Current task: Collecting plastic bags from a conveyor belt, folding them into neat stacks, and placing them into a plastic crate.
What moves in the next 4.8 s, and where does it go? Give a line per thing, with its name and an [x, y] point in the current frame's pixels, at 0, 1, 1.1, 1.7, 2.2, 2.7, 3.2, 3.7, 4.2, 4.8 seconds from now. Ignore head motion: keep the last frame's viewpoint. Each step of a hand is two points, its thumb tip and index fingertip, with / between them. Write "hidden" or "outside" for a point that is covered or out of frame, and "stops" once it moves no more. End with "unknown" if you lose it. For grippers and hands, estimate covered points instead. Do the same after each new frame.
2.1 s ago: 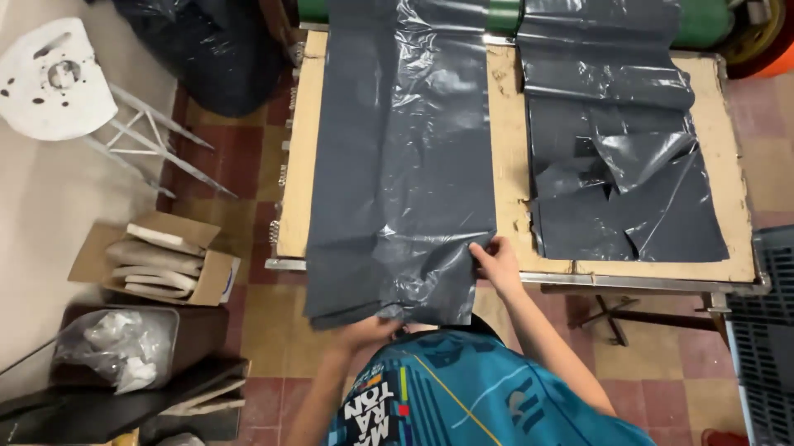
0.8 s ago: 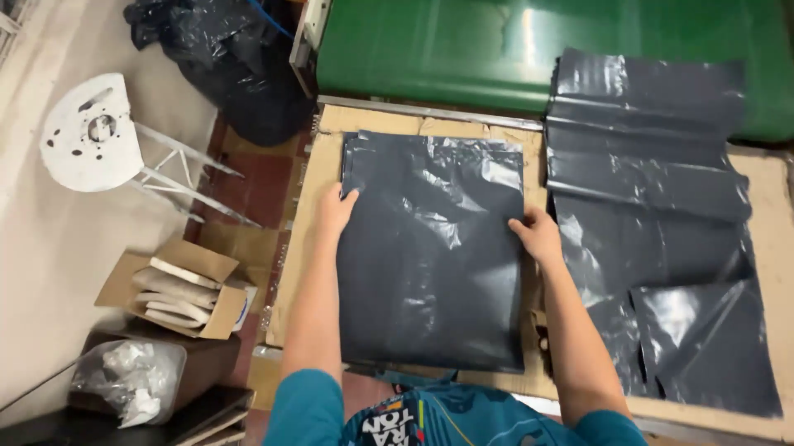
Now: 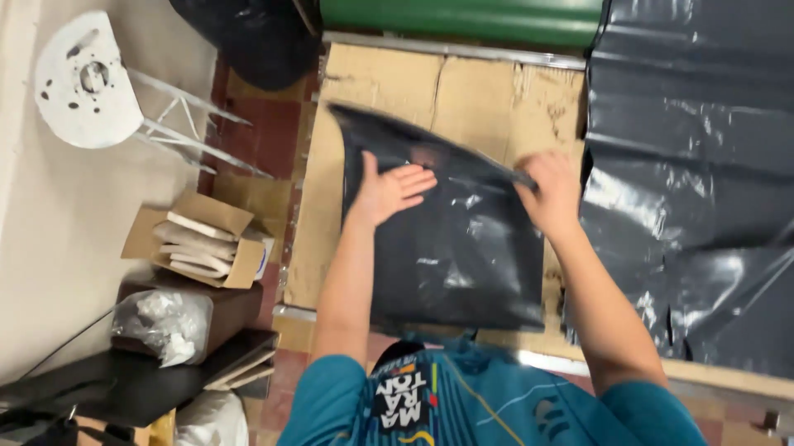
stack of black plastic bags: [447, 229] [434, 250] [432, 250] [442, 255] [432, 263] [420, 264] stops
stack of black plastic bags: [689, 180] [689, 180] [689, 180] [689, 180] [689, 180] [686, 195] [698, 190] [708, 186] [688, 191] [688, 213]
left hand: [368, 151]/[422, 171] [412, 284]/[402, 236] [388, 317]/[383, 260] [390, 240]/[399, 246] [405, 247]/[397, 225] [716, 279]/[710, 234] [717, 241]/[715, 243] [793, 299]/[783, 294] [773, 378]/[763, 339] [620, 380]/[612, 326]
right hand: [509, 183]/[516, 179] [456, 249]/[475, 216] [476, 254]/[497, 224] [451, 323]/[443, 316] [611, 295]/[614, 291] [788, 251]/[790, 234] outside/[789, 263] outside [769, 300]/[783, 302] [766, 296]/[785, 291]

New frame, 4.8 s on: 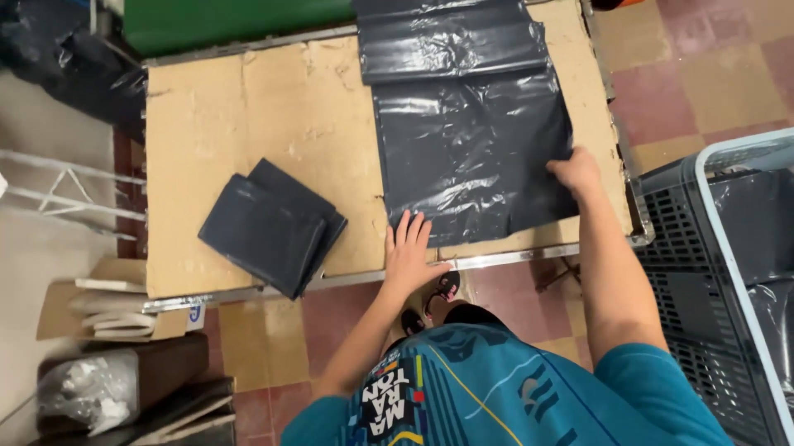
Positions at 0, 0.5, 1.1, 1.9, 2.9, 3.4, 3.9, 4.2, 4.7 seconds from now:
stack of black plastic bags: [469, 118] [482, 174] [469, 157] [460, 142] [466, 187] [465, 192] [510, 199] [519, 191] [507, 208]
left hand: [450, 267]/[430, 224] [394, 307]/[402, 295] [356, 85]/[355, 84] [415, 102]/[399, 88] [437, 176]/[426, 153] [423, 257]/[410, 226] [475, 164]/[476, 200] [477, 171]/[458, 181] [459, 179]/[456, 178]
right hand: [551, 164]/[567, 157] [641, 221]/[642, 180] [584, 98]/[590, 93] [497, 54]/[511, 46] [509, 173]/[497, 157] [492, 175]/[499, 149] [524, 248]/[520, 250] [555, 230]/[549, 230] [537, 179]/[537, 182]

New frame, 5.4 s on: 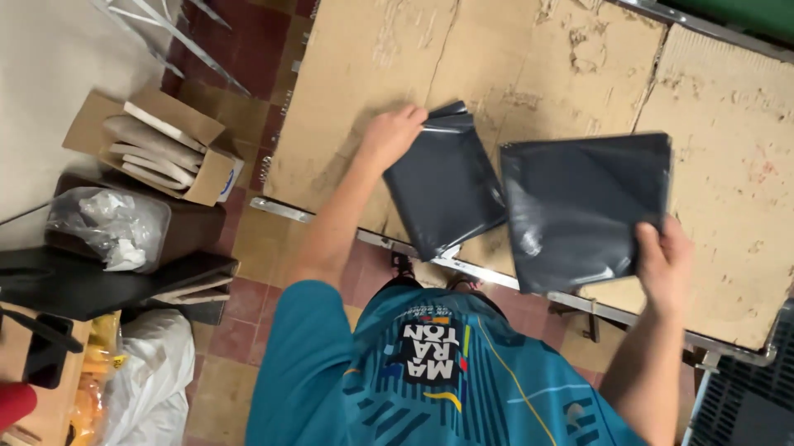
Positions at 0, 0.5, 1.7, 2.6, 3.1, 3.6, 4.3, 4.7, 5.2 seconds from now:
stack of black plastic bags: [444, 182] [436, 181] [566, 265] hidden hidden hidden hidden hidden hidden
stack of black plastic bags: [586, 211] [441, 175] [586, 293] outside outside outside outside outside hidden
left hand: [420, 128]/[418, 119] [393, 137]/[382, 126] [601, 255]/[623, 241] [712, 373]/[710, 350] [706, 366]/[700, 342] [669, 339]/[669, 322] [506, 254]/[510, 239] [436, 217]/[437, 205] [493, 139]/[493, 136]
right hand: [642, 224]/[640, 234] [493, 169]/[498, 164] [601, 284]/[615, 266] outside outside outside [640, 288]/[680, 277] [572, 260]/[629, 249] [627, 223]/[638, 217]

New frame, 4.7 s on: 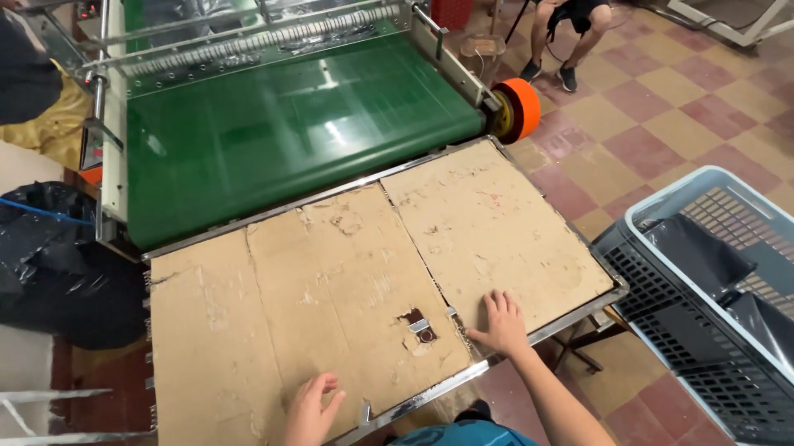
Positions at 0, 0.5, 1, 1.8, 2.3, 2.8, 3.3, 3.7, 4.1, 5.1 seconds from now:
stack of black plastic bags: [233, 58] [233, 58] [233, 58] [211, 152] [190, 339] [224, 334] [265, 298] [275, 302] [291, 314] [293, 354]
stack of black plastic bags: [345, 34] [345, 34] [345, 34] [381, 118] [459, 221] stops
left hand: [342, 394]/[337, 384] [341, 307]/[341, 305] [291, 226]/[291, 232] [236, 250]/[246, 267] outside [217, 322]/[188, 302] [234, 431]/[234, 445] [281, 345]/[261, 336] [294, 293]/[291, 284] [289, 335]/[274, 313]
right hand: [463, 332]/[485, 293] [465, 280]/[471, 271] [435, 187]/[429, 190] [433, 196]/[435, 198] [434, 366]/[433, 312] [367, 301]/[365, 298] [379, 327]/[383, 314] [343, 259]/[342, 237] [302, 235]/[299, 209] [283, 340]/[277, 313]

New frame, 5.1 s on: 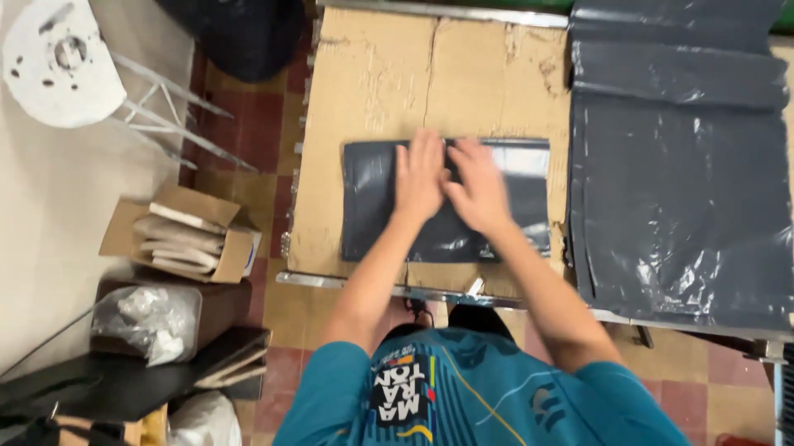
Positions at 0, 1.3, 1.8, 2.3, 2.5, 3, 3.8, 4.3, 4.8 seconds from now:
stack of black plastic bags: [444, 201] [470, 228] [454, 218] stops
stack of black plastic bags: [680, 161] [680, 161] [680, 161] [646, 178] [645, 180] [732, 260] [624, 176] [633, 175] [644, 218]
left hand: [442, 176]/[438, 145] [422, 185]/[434, 215] [418, 195]/[404, 190] [573, 271]/[611, 249] [574, 270]/[615, 249] [694, 348]/[698, 350] [625, 98]/[588, 98] [665, 118]/[658, 98] [645, 164]/[620, 168]
right hand: [446, 184]/[452, 152] [490, 277]/[481, 277] [576, 270]/[579, 260] [754, 261]/[791, 260] [765, 252]/[773, 248] outside [767, 112]/[762, 119] [739, 114]/[760, 106] outside

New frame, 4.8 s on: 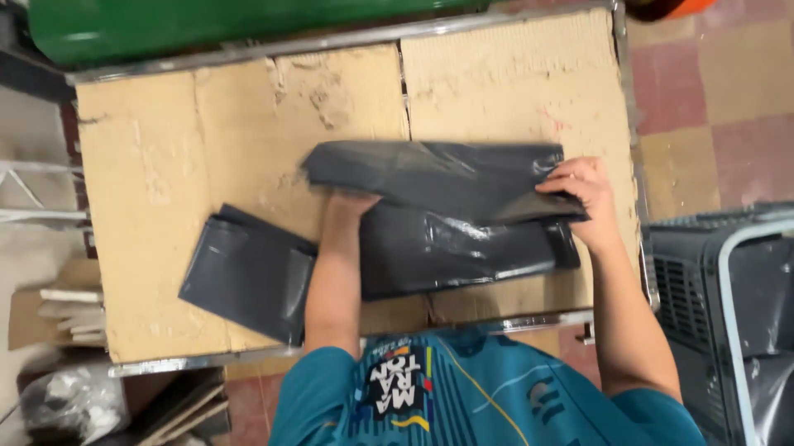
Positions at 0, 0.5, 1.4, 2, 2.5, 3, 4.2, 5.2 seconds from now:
stack of black plastic bags: [248, 273] [248, 273] [248, 273] [248, 273] [212, 244] [295, 246] [675, 319] hidden
stack of black plastic bags: [453, 217] [458, 225] [512, 225] [525, 225] [307, 274] [270, 269] [734, 376] [724, 397]
left hand: [406, 178]/[395, 182] [366, 216]/[342, 198] [449, 190]/[454, 211] [472, 213]/[459, 201] [220, 311]/[194, 316] [214, 254]/[194, 242] [612, 372]/[615, 361] [730, 430]/[766, 413]
right hand: [542, 193]/[540, 187] [559, 241]/[547, 228] [544, 273]/[538, 279] [544, 252]/[553, 253] [359, 296]/[360, 289] [302, 282]/[320, 256] [746, 409]/[757, 407] [729, 431]/[732, 434]

